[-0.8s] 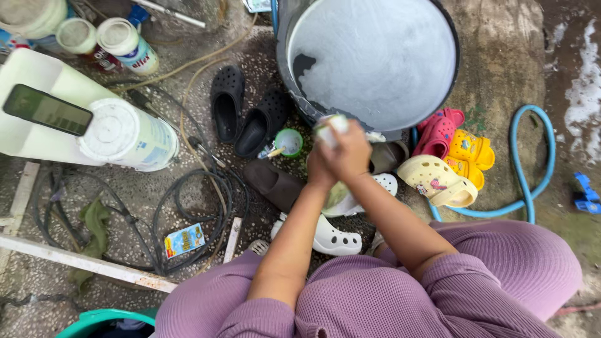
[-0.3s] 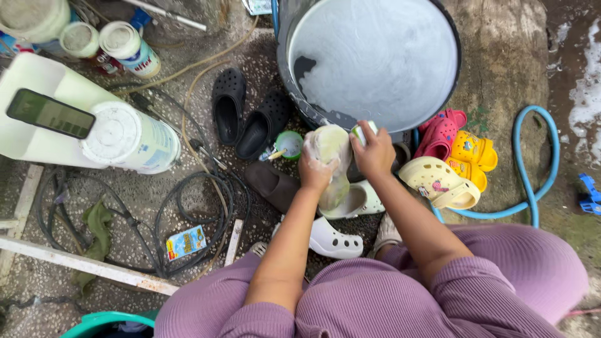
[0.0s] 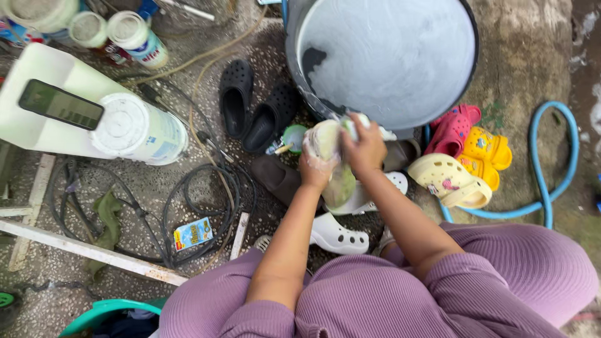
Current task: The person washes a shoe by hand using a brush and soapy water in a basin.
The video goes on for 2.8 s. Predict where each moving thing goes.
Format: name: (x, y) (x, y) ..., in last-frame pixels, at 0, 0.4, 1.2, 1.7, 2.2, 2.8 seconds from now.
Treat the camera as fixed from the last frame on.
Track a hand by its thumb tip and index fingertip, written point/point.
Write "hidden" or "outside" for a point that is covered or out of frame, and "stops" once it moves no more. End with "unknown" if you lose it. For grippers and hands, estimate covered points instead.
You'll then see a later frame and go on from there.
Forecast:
cream clog shoe: (332, 165) (338, 172) (339, 160) (343, 155) (327, 146) (350, 134)
green and white scrub brush: (356, 127) (351, 114) (343, 95) (361, 96) (388, 117) (385, 143)
left hand: (338, 154)/(307, 133) (349, 172)/(317, 137) (352, 156)/(330, 134) (352, 156)/(332, 137) (353, 146)/(346, 108) (356, 135)/(319, 102)
right hand: (337, 129)/(344, 112) (340, 115)/(348, 97) (327, 108)/(336, 86) (349, 97)/(359, 82) (377, 116)/(398, 93) (384, 132)/(387, 121)

